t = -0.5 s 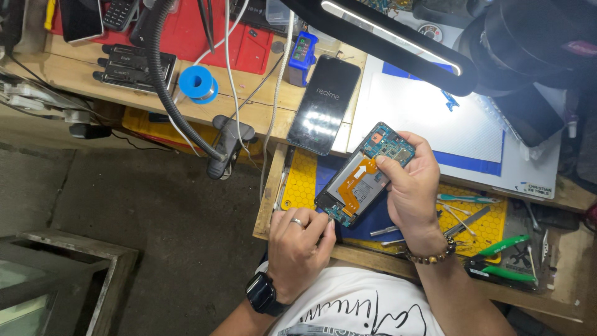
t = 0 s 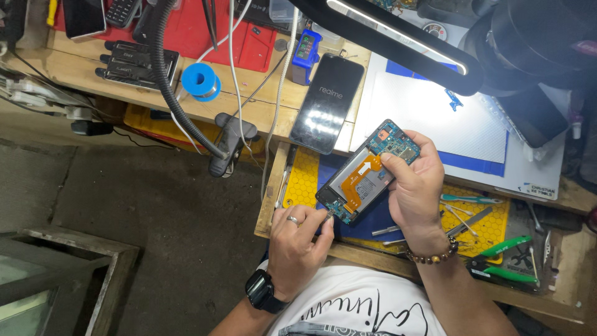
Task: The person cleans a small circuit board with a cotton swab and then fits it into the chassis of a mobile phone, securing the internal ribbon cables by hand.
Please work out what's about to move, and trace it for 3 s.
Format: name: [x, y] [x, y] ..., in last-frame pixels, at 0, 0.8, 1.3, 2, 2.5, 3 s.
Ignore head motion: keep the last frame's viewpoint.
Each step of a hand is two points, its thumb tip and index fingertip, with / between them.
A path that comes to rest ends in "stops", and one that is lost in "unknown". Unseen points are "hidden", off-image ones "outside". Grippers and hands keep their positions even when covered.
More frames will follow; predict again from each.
left hand: [330, 223]/[327, 215] [330, 222]/[326, 216] [331, 224]/[325, 216] [335, 227]/[325, 217] [339, 227]/[315, 207] [338, 216]/[333, 208]

